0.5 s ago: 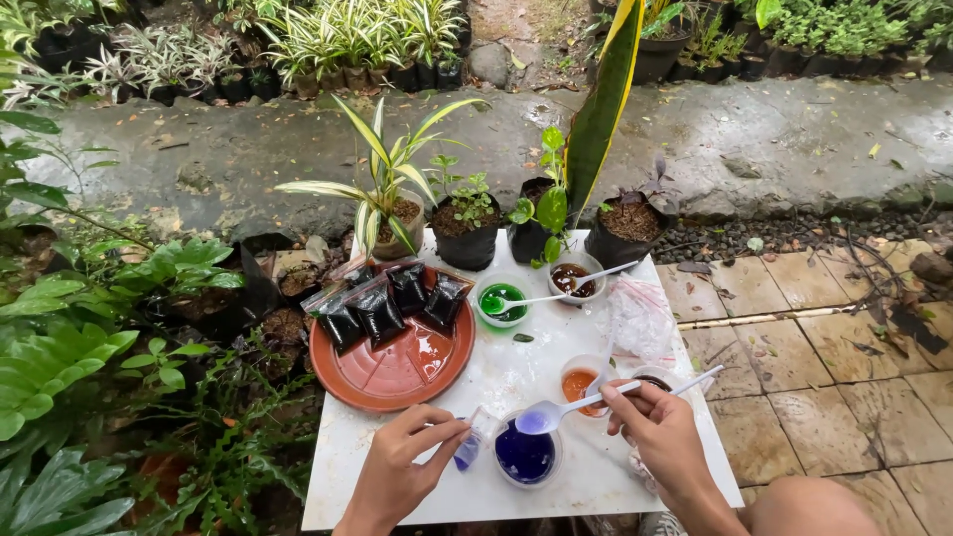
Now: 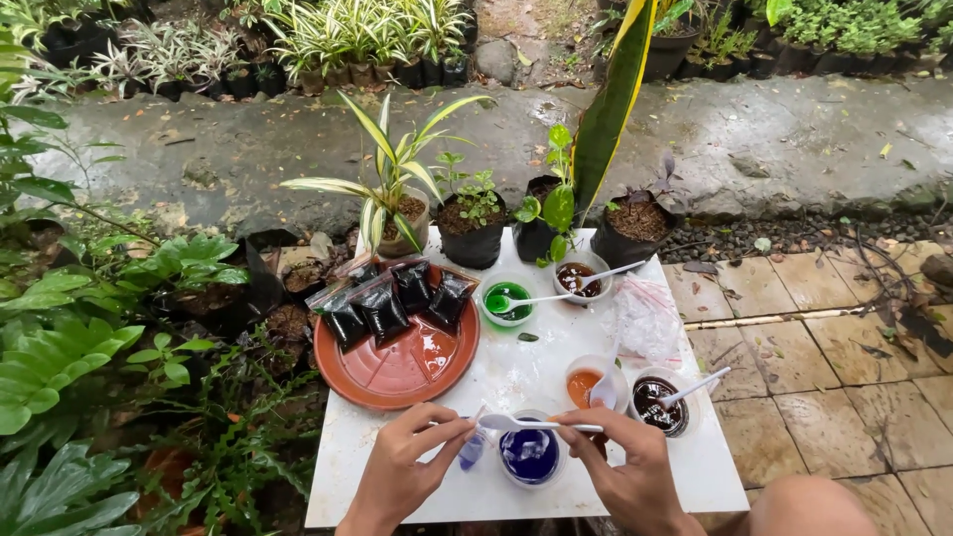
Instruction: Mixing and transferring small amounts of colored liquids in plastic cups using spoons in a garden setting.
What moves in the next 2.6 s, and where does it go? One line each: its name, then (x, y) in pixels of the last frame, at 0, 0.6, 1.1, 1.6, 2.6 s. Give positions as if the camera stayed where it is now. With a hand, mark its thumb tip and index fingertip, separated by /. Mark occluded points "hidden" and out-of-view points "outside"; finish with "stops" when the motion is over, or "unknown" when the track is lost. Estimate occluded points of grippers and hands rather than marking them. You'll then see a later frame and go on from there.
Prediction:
white plastic spoon: (536, 426) (526, 436) (563, 408) (573, 413) (564, 422)
left hand: (469, 436)/(475, 421) (474, 441)/(479, 416) (468, 437)/(472, 414) (461, 432)/(470, 402) (466, 438)/(475, 423)
right hand: (564, 432)/(556, 421) (555, 448)/(546, 433) (595, 415)/(586, 402) (598, 401)/(592, 403) (586, 407)/(581, 409)

